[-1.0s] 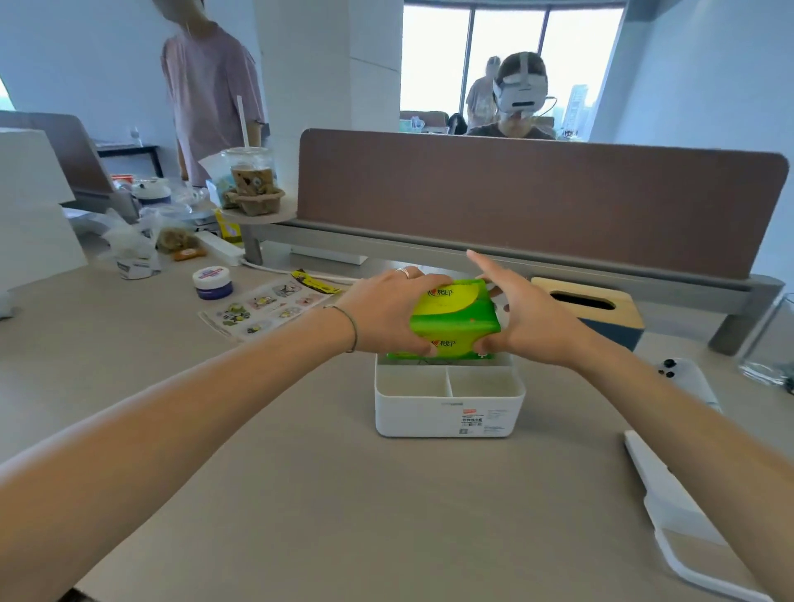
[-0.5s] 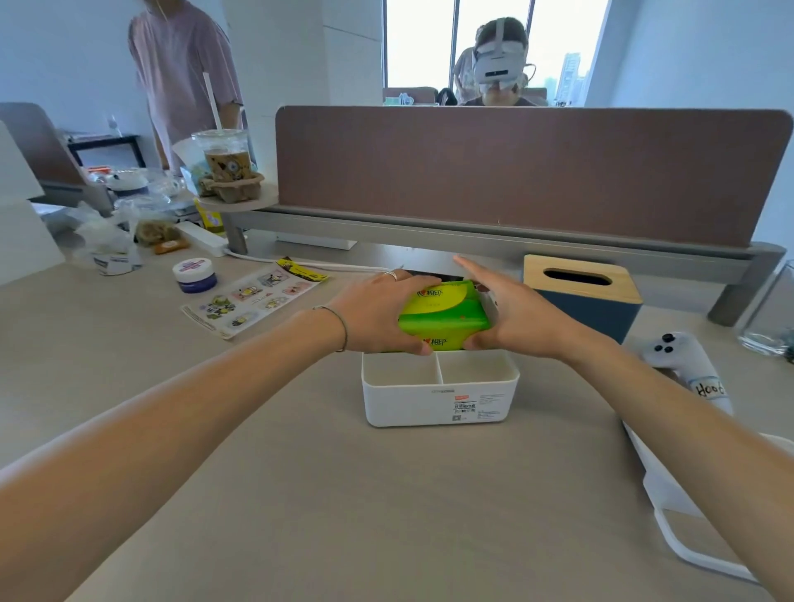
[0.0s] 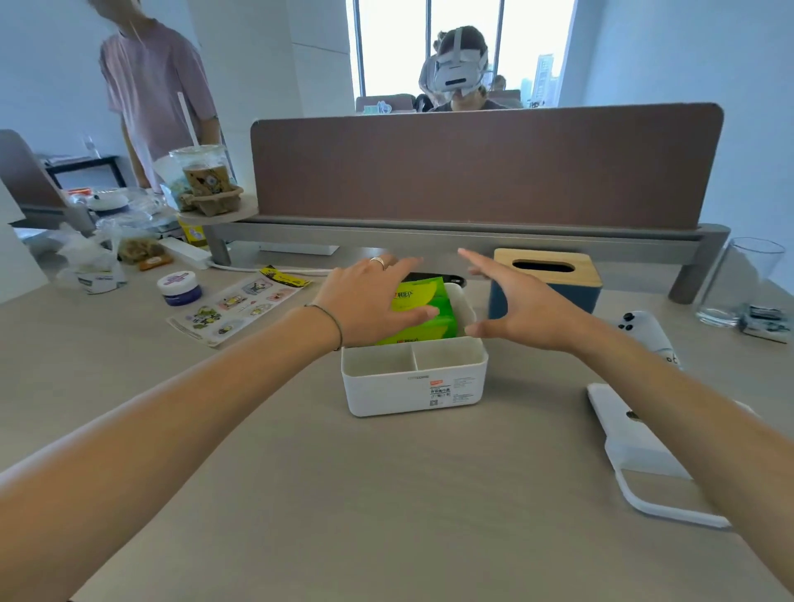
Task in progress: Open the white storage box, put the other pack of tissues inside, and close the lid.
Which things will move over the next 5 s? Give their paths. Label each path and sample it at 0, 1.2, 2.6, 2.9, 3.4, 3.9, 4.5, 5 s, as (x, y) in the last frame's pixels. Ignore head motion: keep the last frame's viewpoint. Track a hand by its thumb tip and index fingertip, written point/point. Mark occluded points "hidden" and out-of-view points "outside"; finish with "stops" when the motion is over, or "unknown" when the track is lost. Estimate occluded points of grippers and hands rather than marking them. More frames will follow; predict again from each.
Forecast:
white slotted box lid: (655, 454) (725, 464) (438, 321) (396, 318) (406, 319) (411, 323) (406, 324) (404, 325)
left hand: (436, 304)/(422, 254) (669, 467)/(650, 417) (403, 334)/(400, 299) (361, 335)/(358, 301) (376, 331)/(372, 300) (378, 338)/(377, 304) (392, 307)/(386, 290) (389, 308)/(383, 280)
right hand: (460, 329)/(461, 246) (756, 474)/(736, 437) (473, 325)/(468, 294) (426, 320)/(425, 293) (438, 323)/(434, 298) (442, 330)/(437, 303) (413, 309)/(413, 284) (414, 311)/(415, 289)

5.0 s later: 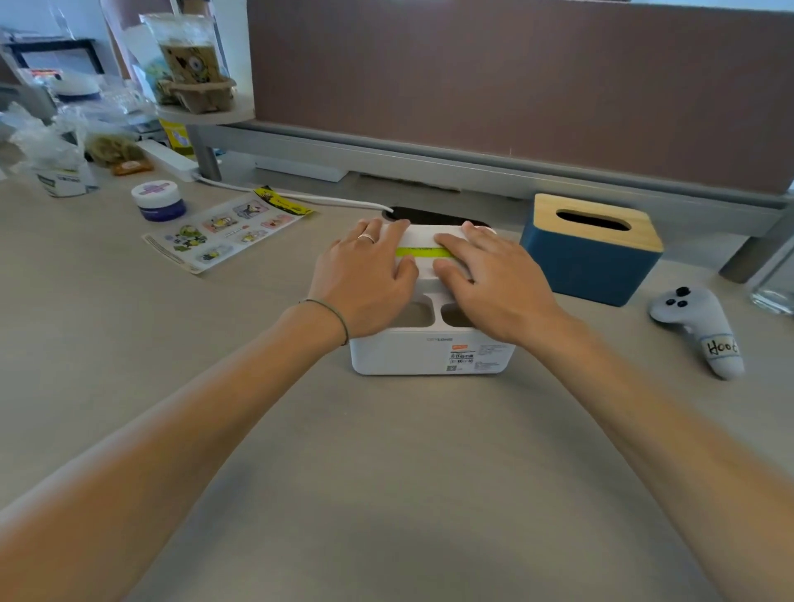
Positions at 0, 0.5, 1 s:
green and yellow tissue pack: (424, 254) (430, 256) (444, 199)
white slotted box lid: (427, 274) (430, 275) (439, 218)
white storage box: (431, 335) (429, 335) (431, 264)
left hand: (409, 252)/(403, 217) (369, 266)/(365, 241) (405, 203)/(399, 180)
right hand: (440, 258)/(441, 231) (475, 271)/(493, 234) (474, 218)/(496, 190)

